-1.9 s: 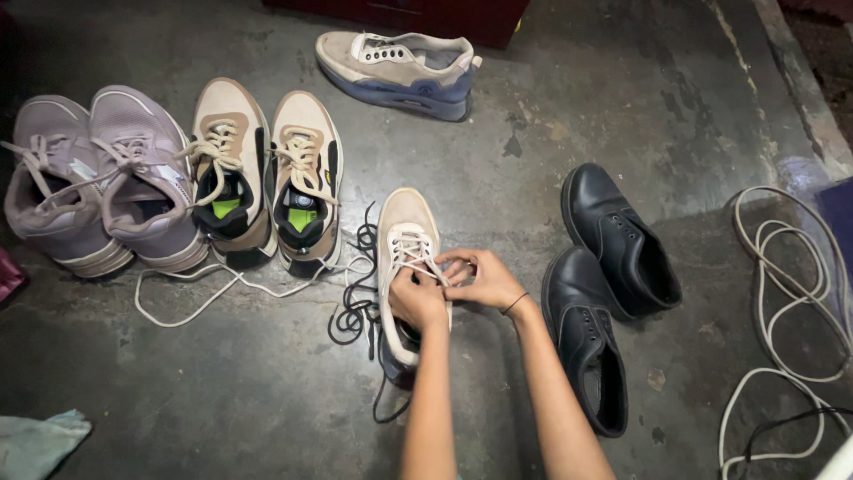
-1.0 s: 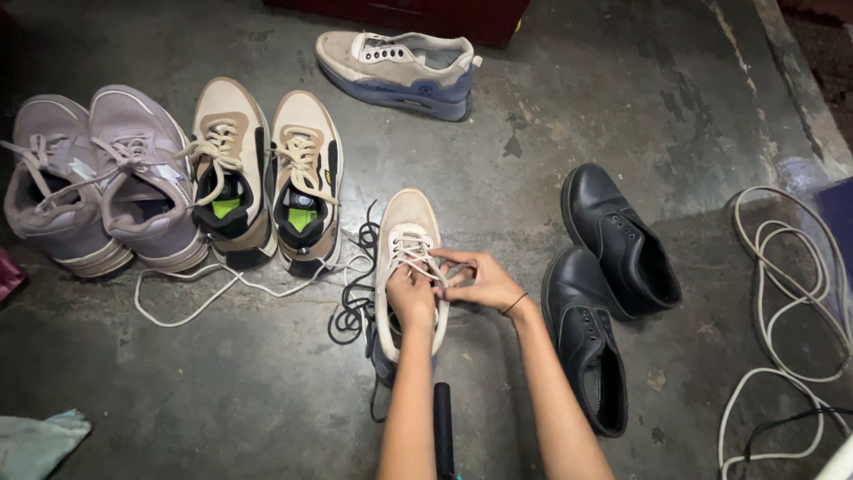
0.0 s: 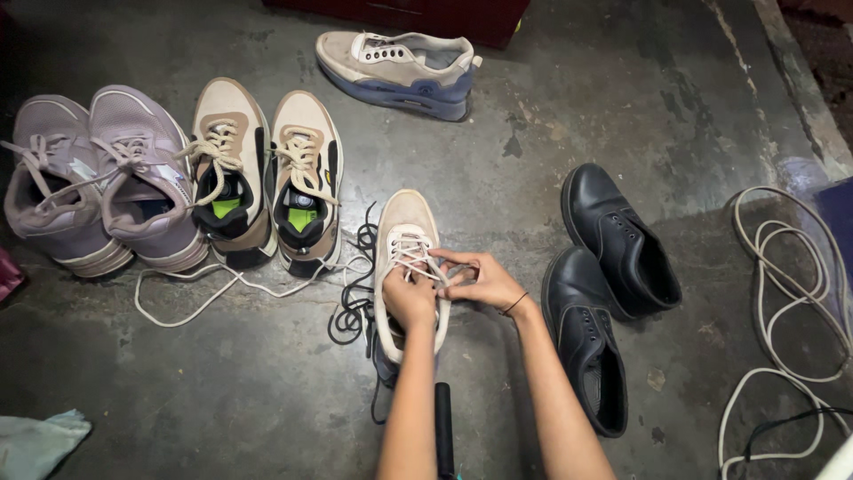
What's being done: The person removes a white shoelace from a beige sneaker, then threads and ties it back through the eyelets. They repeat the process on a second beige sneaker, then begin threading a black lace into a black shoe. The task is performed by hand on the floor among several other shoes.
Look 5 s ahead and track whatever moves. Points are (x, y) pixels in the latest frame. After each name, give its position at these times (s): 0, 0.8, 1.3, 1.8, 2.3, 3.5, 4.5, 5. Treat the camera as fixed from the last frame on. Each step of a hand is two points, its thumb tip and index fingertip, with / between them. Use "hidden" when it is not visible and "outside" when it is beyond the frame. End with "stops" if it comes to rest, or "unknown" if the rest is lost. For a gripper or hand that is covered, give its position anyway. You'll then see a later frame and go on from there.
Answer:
left hand: (424, 265)/(419, 258) (425, 275)/(421, 274) (399, 280)/(376, 239) (400, 276)/(393, 247) (402, 249)/(387, 237) (398, 246)/(391, 254) (386, 194)/(401, 168) (424, 271)/(419, 264)
right hand: (446, 297)/(429, 254) (497, 209)/(490, 216) (436, 260)/(446, 256) (480, 219)/(487, 219) (436, 227)/(439, 217) (412, 255)/(414, 256) (428, 278)/(436, 259) (444, 275)/(435, 263)

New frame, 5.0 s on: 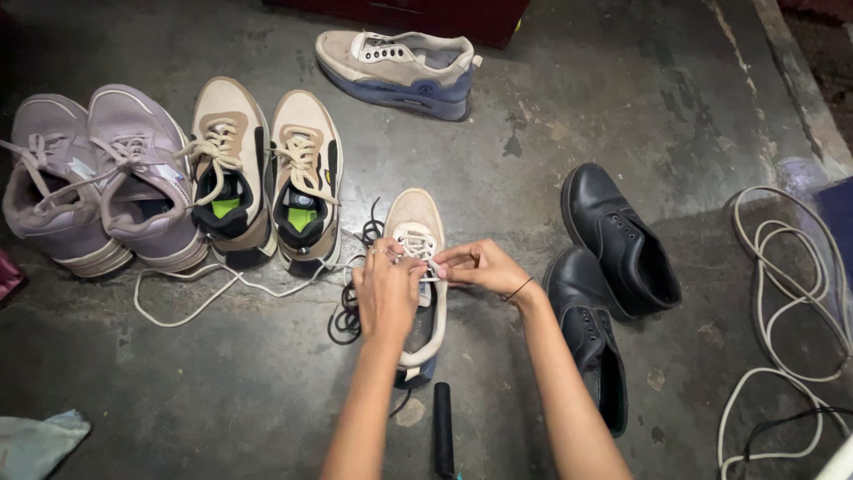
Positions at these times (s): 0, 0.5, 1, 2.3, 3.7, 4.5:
white shoelace: (417, 256) (420, 256) (429, 263) (411, 254) (413, 266) (417, 239)
left hand: (423, 271)/(419, 263) (425, 274)/(424, 268) (399, 283)/(377, 239) (394, 272)/(390, 262) (361, 274)/(358, 275) (404, 179)/(414, 168)
right hand: (444, 275)/(435, 262) (442, 272)/(439, 269) (574, 198)/(579, 194) (405, 273)/(411, 262) (486, 266)/(485, 263) (420, 232)/(414, 225)

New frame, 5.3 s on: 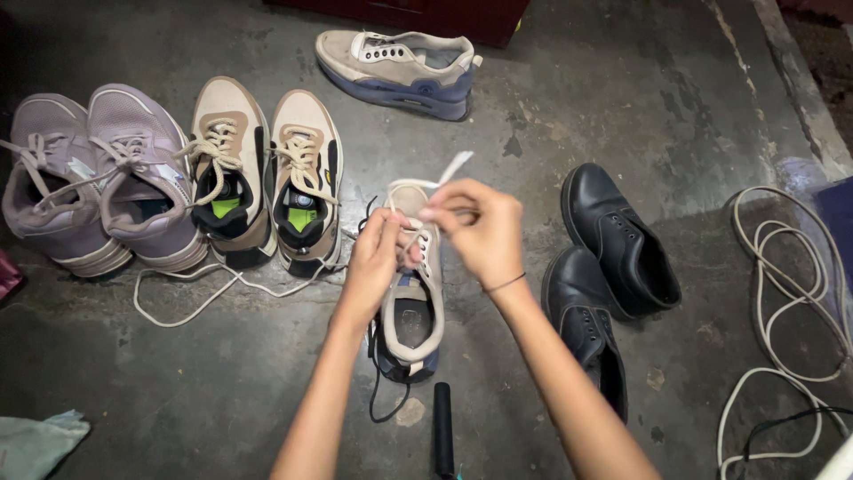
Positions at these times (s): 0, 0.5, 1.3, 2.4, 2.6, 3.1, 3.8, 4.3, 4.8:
white shoelace: (414, 224) (405, 245) (400, 258) (410, 270) (410, 273) (408, 270) (406, 275) (405, 267) (400, 267)
left hand: (398, 218)/(411, 226) (388, 221)/(396, 222) (315, 254)/(314, 264) (372, 289)/(372, 274) (379, 286)/(369, 290) (367, 239)/(382, 255) (394, 284)/(373, 293) (399, 267)/(404, 281) (390, 264)/(399, 278)
right hand: (429, 214)/(434, 203) (403, 266)/(414, 256) (503, 267)/(506, 260) (458, 284)/(464, 276) (446, 284)/(449, 280) (448, 252)/(441, 246) (447, 287)/(450, 283) (414, 264)/(400, 237) (406, 277)/(407, 265)

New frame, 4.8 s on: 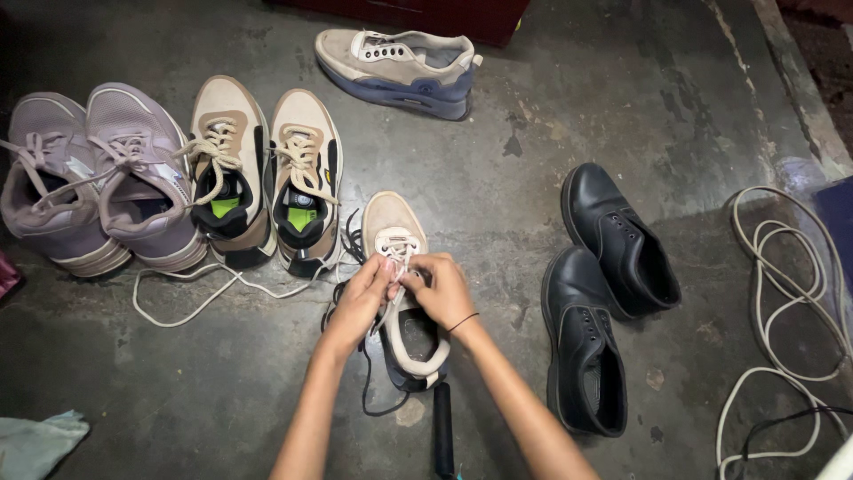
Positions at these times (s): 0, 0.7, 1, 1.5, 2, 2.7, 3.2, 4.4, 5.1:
left hand: (389, 266)/(398, 279) (400, 265)/(398, 274) (383, 265)/(386, 272) (392, 261)/(388, 269) (374, 255)/(383, 267) (397, 249)/(399, 257) (358, 277)/(355, 280) (398, 264)/(405, 253) (400, 271)/(386, 230)
right hand: (405, 278)/(406, 266) (434, 240)/(428, 232) (392, 265)/(391, 273) (413, 288)/(410, 268) (414, 261)/(409, 246) (418, 267)/(414, 257) (468, 279)/(468, 275) (419, 258)/(412, 262) (409, 261)/(404, 264)

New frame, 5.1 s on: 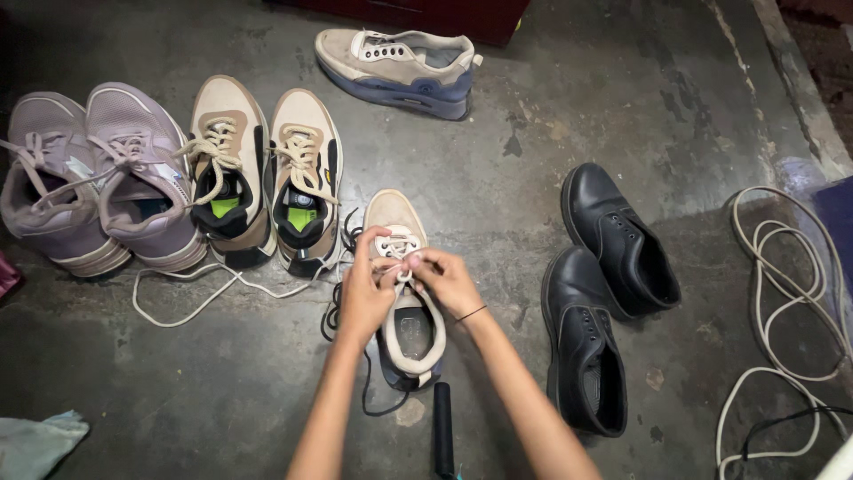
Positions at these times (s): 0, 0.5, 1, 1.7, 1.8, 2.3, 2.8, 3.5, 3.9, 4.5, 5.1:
beige sneaker with blue sole: (405, 288) (405, 288) (405, 288) (405, 288) (405, 288) (403, 284) (403, 238) stops
white shoelace: (403, 267) (402, 264) (403, 264) (402, 272) (401, 272) (401, 212) stops
beige sneaker with blue sole: (397, 71) (397, 71) (397, 71) (397, 71) (397, 71) (397, 71) (397, 71) (397, 71) (397, 71) (392, 71) (468, 169)
left hand: (401, 271)/(387, 230) (405, 271)/(390, 242) (403, 262)/(404, 259) (371, 263)/(367, 269) (362, 265)/(361, 272) (391, 310)/(376, 252) (378, 248)/(384, 213) (375, 247)/(379, 210) (373, 248)/(379, 212) (375, 240)/(379, 214) (373, 249)/(378, 215)
right hand: (410, 261)/(404, 264) (413, 283)/(424, 278) (410, 278)/(424, 277) (433, 273)/(436, 265) (439, 279)/(440, 271) (424, 316)/(428, 269) (428, 237)/(430, 218) (441, 145)/(447, 114) (463, 148)/(465, 131) (444, 109)/(442, 90) (456, 214)/(478, 201)

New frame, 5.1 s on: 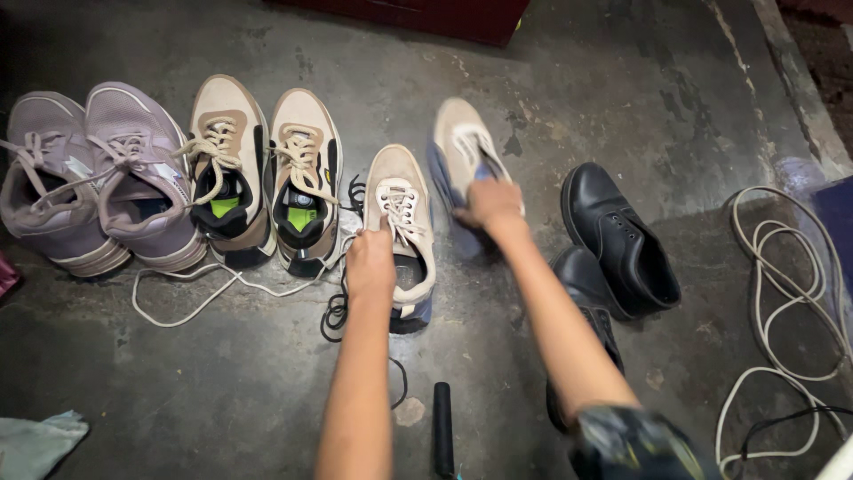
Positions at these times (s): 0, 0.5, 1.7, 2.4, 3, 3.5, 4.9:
beige sneaker with blue sole: (404, 236) (428, 188) (460, 163) stops
beige sneaker with blue sole: (469, 171) (495, 214) (422, 231) (440, 237) stops
white shoelace: (237, 277) (237, 277) (201, 285) (296, 278) (331, 275) (379, 264) (520, 216)
black shoelace: (355, 203) (355, 203) (339, 210) (370, 168) (308, 277) stops
left hand: (374, 250)/(379, 216) (419, 216)/(434, 192) (337, 218)/(345, 216) (388, 162)/(397, 161) (446, 119)/(421, 123) (539, 117)/(516, 77) (392, 163)/(375, 161)
right hand: (456, 216)/(479, 202) (498, 250)/(547, 257) (417, 277)/(436, 253) (432, 238)/(424, 239) (446, 251)/(427, 261) (486, 224)/(472, 242) (557, 196)/(583, 174)

